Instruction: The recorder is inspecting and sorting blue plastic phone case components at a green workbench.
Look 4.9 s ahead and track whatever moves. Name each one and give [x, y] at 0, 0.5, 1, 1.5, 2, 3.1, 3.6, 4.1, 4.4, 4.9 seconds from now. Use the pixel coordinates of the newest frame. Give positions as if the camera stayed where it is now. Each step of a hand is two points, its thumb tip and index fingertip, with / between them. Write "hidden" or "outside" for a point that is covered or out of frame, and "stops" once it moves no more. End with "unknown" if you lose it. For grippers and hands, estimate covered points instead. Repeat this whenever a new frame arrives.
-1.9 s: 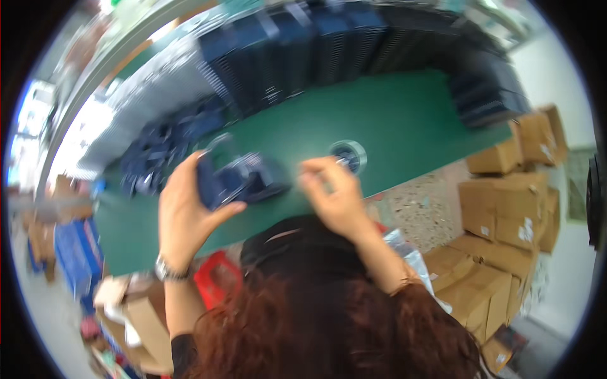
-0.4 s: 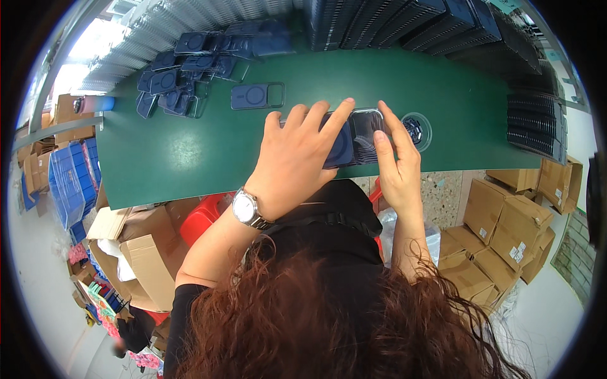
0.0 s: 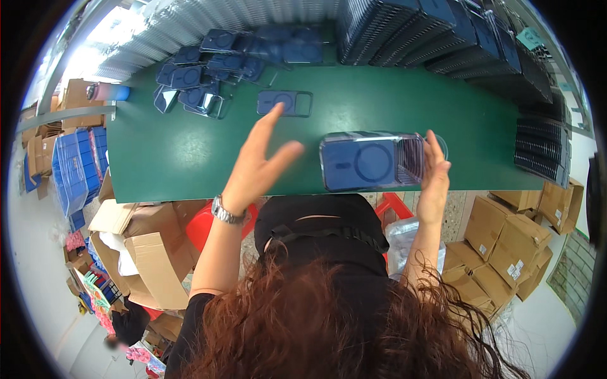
bunch of blue phone cases: hidden hidden [284, 35] [302, 49] [312, 38] [236, 129] [233, 229] [211, 229] [210, 224] [214, 211]
left hand: [301, 154]/[284, 107] [282, 126]/[286, 93] [276, 51]/[281, 24] [282, 60]/[289, 31] [297, 53]/[306, 25] [242, 165]/[262, 113] [248, 287]/[269, 195] [230, 281]/[251, 207] [227, 273]/[245, 201] [251, 260]/[241, 206]
right hand: [442, 158]/[430, 134] [423, 153]/[428, 148] [406, 161]/[410, 155] [401, 162]/[405, 160] [399, 162]/[403, 159] [451, 183]/[450, 179] [307, 237]/[312, 232] [274, 224]/[270, 220] [269, 216]/[263, 212] [245, 199]/[248, 199]

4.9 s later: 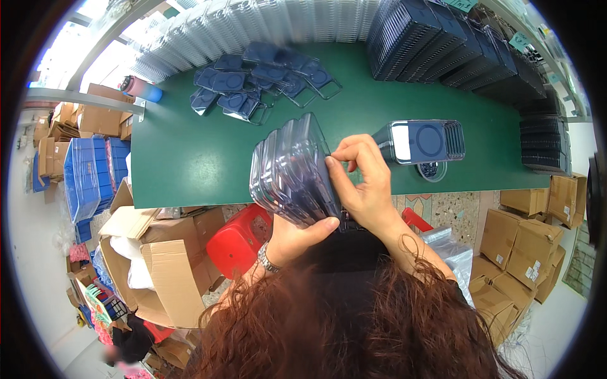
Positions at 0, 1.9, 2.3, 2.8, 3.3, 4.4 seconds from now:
bunch of blue phone cases: [296, 173] [291, 200] [292, 194] [282, 189] [283, 193] [272, 174]
left hand: [333, 224]/[318, 175] [318, 255]/[317, 213] [330, 243]/[321, 199] [323, 238]/[307, 192] [312, 252]/[296, 194] [312, 222]/[295, 154]
right hand: [333, 159]/[338, 157] [320, 182]/[320, 179] [322, 169]/[315, 168] [324, 172]/[317, 164] [322, 170]/[321, 168] [325, 168]/[324, 157]

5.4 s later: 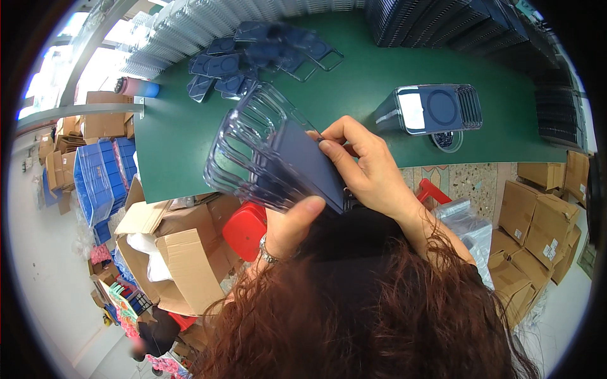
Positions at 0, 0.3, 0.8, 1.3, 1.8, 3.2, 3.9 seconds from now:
bunch of blue phone cases: [275, 153] [286, 143] [306, 131] [307, 130] [279, 139] [302, 143] [313, 132]
left hand: [320, 201]/[303, 138] [320, 172]/[302, 131] [305, 152]/[290, 123] [306, 150]/[288, 122] [290, 154]/[293, 124] [342, 178]/[315, 128] [310, 154]/[295, 127]
right hand: [327, 144]/[326, 145] [320, 136]/[320, 138] [442, 136]/[441, 135] [442, 129]/[445, 128] [442, 133]/[443, 134] [331, 143]/[330, 142] [441, 134]/[444, 130]

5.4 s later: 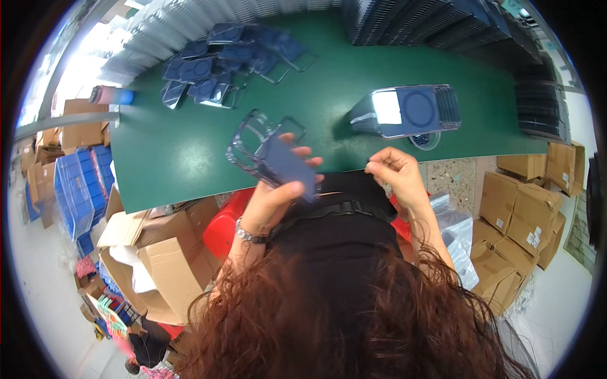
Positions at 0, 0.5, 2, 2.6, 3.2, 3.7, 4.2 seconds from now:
bunch of blue phone cases: [272, 156] [272, 164] [285, 138] [253, 148] [268, 182] [275, 170] [281, 168]
left hand: [300, 182]/[290, 135] [321, 206]/[296, 143] [284, 161]/[263, 135] [290, 163]/[266, 136] [310, 209]/[290, 144] [334, 206]/[298, 137] [342, 209]/[304, 135]
right hand: [373, 162]/[372, 160] [310, 158]/[312, 155] [412, 129]/[416, 116] [405, 149]/[404, 148] [319, 159]/[318, 154] [309, 166]/[311, 159] [308, 162]/[306, 158]

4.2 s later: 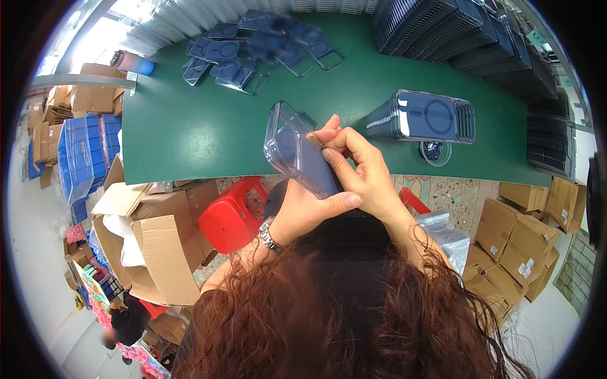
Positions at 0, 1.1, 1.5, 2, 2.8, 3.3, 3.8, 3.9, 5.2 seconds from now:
bunch of blue phone cases: [302, 153] [295, 134] [288, 142] [288, 142] [288, 142] hidden hidden hidden hidden
bunch of blue phone cases: hidden [264, 18] [264, 18] [282, 23] [289, 68] [304, 145] [305, 150] [302, 152] [295, 126]
left hand: [358, 200]/[328, 124] [292, 162]/[274, 128] [267, 74]/[262, 49] [263, 35]/[281, 14] [283, 67]/[303, 68] [312, 172]/[326, 134] [332, 184]/[325, 129] [333, 184]/[322, 129] [292, 150]/[273, 122]
right hand: [328, 152]/[326, 148] [429, 151]/[433, 147] [423, 143]/[429, 134] [417, 129]/[426, 122] [432, 157]/[436, 153] [377, 188]/[380, 181] [350, 157]/[353, 154] [350, 158]/[352, 155] [419, 150]/[421, 150]

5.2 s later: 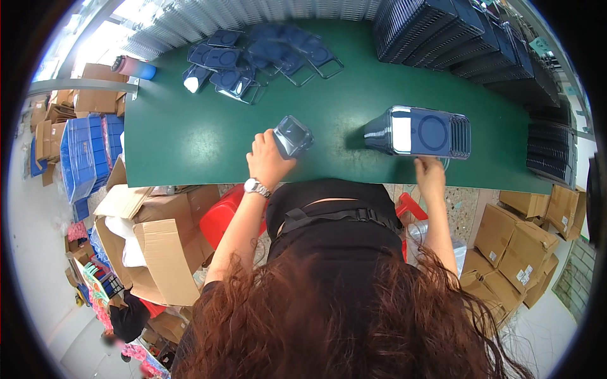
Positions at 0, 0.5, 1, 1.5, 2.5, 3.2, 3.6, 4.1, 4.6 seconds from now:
bunch of blue phone cases: [292, 137] [293, 145] [271, 155] [305, 176] [316, 167] [294, 148] [291, 148] [268, 152] [294, 175]
left hand: [290, 160]/[271, 132] [290, 166]/[274, 137] [284, 163]/[283, 138] [327, 203]/[329, 152] [353, 205]/[325, 144] [292, 172]/[275, 138] [286, 172]/[271, 141] [293, 173]/[271, 139] [330, 217]/[316, 135]
right hand: [415, 161]/[417, 161] [426, 153]/[428, 146] [430, 167]/[429, 168] [349, 176]/[351, 173] [336, 168]/[332, 164] [429, 159]/[432, 153] [429, 155]/[431, 148] [394, 183]/[395, 180] [329, 172]/[333, 169]

